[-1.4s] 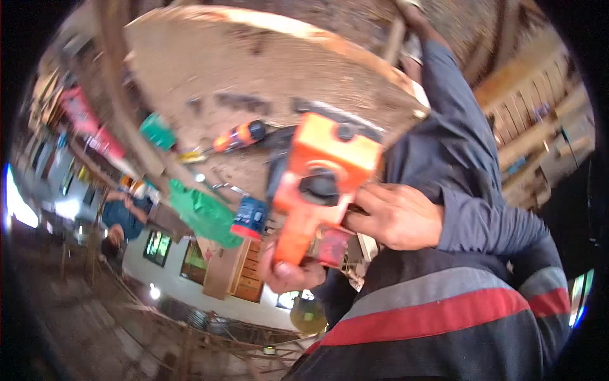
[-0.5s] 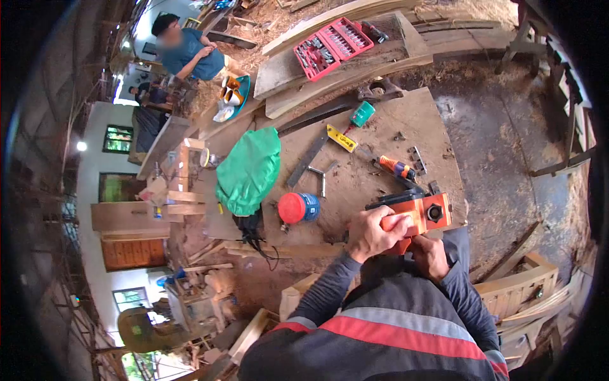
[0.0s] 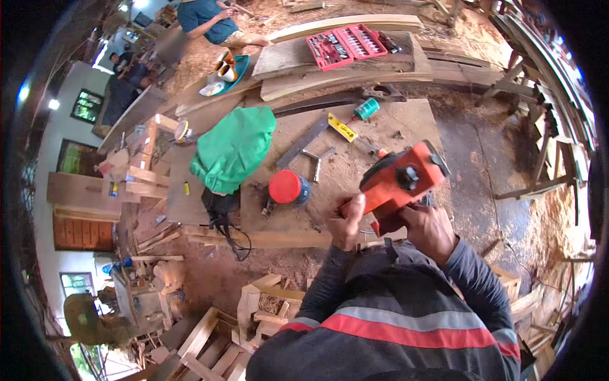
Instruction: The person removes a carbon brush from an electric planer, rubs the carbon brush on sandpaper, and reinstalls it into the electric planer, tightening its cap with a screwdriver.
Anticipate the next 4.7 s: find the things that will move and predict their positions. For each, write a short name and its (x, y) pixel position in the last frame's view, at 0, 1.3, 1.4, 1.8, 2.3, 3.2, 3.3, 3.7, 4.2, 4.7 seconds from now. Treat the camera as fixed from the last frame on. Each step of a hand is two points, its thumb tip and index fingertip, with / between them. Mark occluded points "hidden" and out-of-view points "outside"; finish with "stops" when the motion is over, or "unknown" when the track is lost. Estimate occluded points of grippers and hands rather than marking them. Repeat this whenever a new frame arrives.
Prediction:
orange electric planer: (400, 183) (391, 189) (394, 189) (410, 193) (410, 192) (416, 190) (416, 189) (414, 188) (407, 191) (410, 186)
left hand: (361, 197)/(359, 201) (349, 209)/(354, 213) (352, 210)/(355, 212) (371, 203)/(367, 199) (377, 201)/(371, 201) (382, 194)/(377, 198) (380, 193)/(375, 198) (376, 192)/(373, 196) (368, 196)/(364, 200) (367, 196)/(364, 202)
right hand: (411, 222)/(404, 217) (404, 230)/(405, 216) (406, 228)/(409, 215) (416, 227)/(421, 212) (418, 225)/(424, 212) (416, 224)/(421, 208) (416, 224)/(420, 207) (414, 224)/(418, 210) (417, 227)/(422, 221) (415, 227)/(415, 218)

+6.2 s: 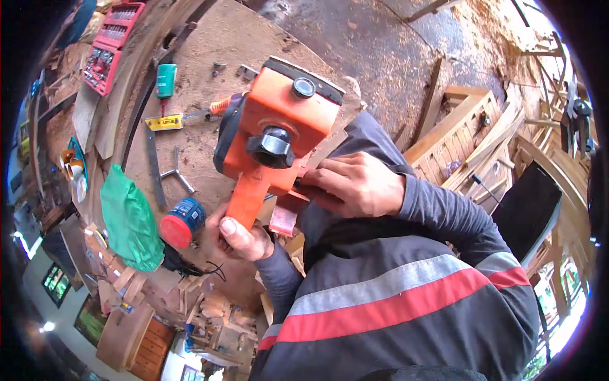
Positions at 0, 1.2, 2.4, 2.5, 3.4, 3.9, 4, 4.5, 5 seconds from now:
orange electric planer: (274, 138) (287, 111) (300, 118) (301, 118) (293, 122) (293, 121) (292, 122) (297, 119) (292, 122)
left hand: (223, 220)/(231, 204) (265, 146)/(248, 132) (285, 121)/(273, 134) (287, 120)/(276, 133) (281, 125)/(270, 139) (281, 120)/(271, 139) (279, 122)/(269, 140) (297, 126)/(268, 123) (288, 126)/(265, 136)
right hand: (317, 196)/(308, 180) (353, 148)/(342, 135) (349, 153)/(346, 147) (349, 154)/(345, 149) (345, 151)/(341, 146) (345, 154)/(340, 149) stops

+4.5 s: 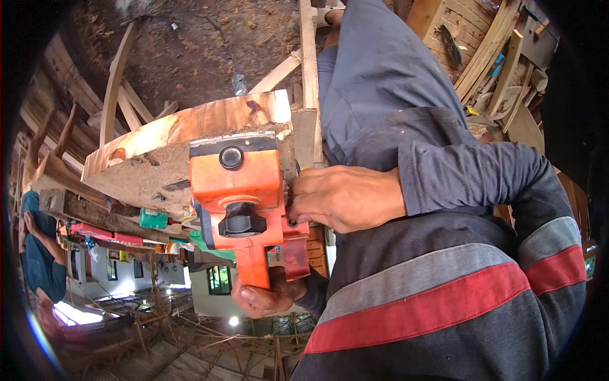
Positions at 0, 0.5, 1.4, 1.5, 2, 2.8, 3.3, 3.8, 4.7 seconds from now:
left hand: (250, 290)/(234, 273) (246, 290)/(242, 272) (243, 291)/(238, 273) (243, 290)/(238, 272) (244, 291)/(237, 271) (243, 284)/(247, 267) (240, 288)/(246, 267) (239, 287)/(247, 266) (245, 279)/(244, 261)
right hand: (312, 226)/(308, 215) (315, 225)/(306, 217) (318, 222)/(298, 215) (320, 222)/(298, 215) (316, 224)/(298, 215) (318, 225)/(298, 215) (328, 231)/(318, 220) (330, 232)/(318, 220) (311, 235)/(305, 226)

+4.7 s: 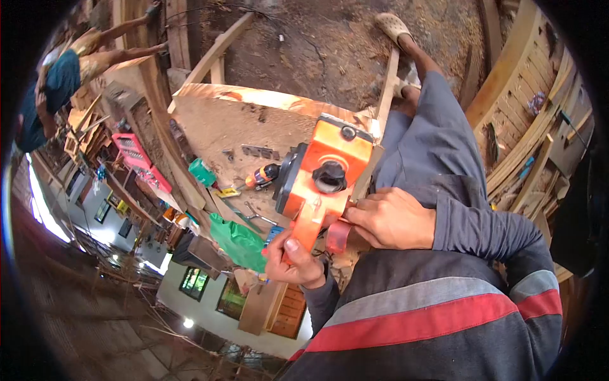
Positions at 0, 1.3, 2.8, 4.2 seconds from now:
orange electric planer: (325, 179) (302, 226) (281, 248) (278, 257)
left hand: (288, 239)/(289, 230) (304, 244)/(297, 248) (285, 277)/(292, 265) (285, 281)/(289, 266)
right hand: (357, 226)/(356, 218) (226, 220)/(218, 218) (321, 279)/(298, 280) (322, 281)/(299, 280)

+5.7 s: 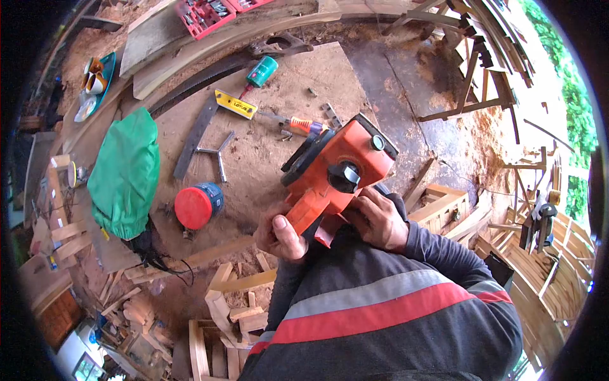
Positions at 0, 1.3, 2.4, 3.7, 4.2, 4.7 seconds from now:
orange electric planer: (340, 173) (316, 162) (327, 184) (321, 184) (324, 177) (328, 173)
orange and purple screwdriver: (301, 125) (301, 125) (299, 122) (293, 98) stops
black-handled screwdriver: hidden hidden hidden hidden (448, 153) (382, 203)
left hand: (276, 218)/(286, 208) (275, 208)/(267, 204) (273, 227)/(275, 213) (319, 226)/(292, 218) (320, 218)/(297, 213) (323, 216)/(298, 209)
right hand: (348, 216)/(347, 207) (356, 226)/(352, 210) (298, 129)/(303, 118) (326, 154)/(321, 137) (467, 168)/(466, 147) (420, 229)/(399, 208)

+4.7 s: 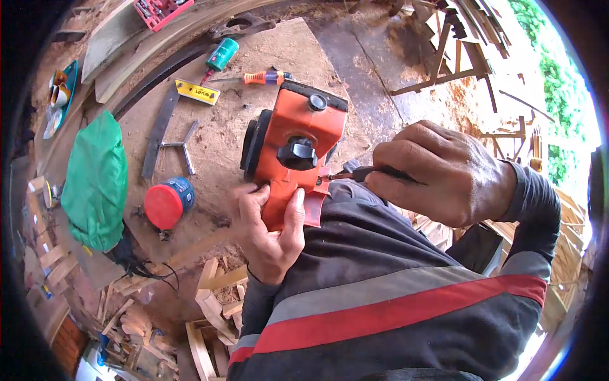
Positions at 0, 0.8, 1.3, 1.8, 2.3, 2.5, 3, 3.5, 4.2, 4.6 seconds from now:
orange electric planer: (298, 149) (299, 143) (299, 141) (297, 139) (292, 135) (286, 127) (280, 107) (279, 107) (279, 129) (274, 121)
black-handled screwdriver: (362, 174) (361, 168) (362, 161) (374, 156) hidden hidden hidden hidden hidden hidden
small black brush cap: (319, 181) (321, 170) (321, 167) hidden hidden hidden hidden hidden hidden hidden
right hand: (407, 200)/(382, 178) (403, 195)/(387, 173) (403, 184)/(383, 162) (376, 180)/(380, 157) (377, 189)/(371, 166) (376, 188)/(366, 165) (368, 186)/(361, 162) (365, 199)/(354, 176) (358, 202)/(341, 185) (354, 208)/(337, 187)

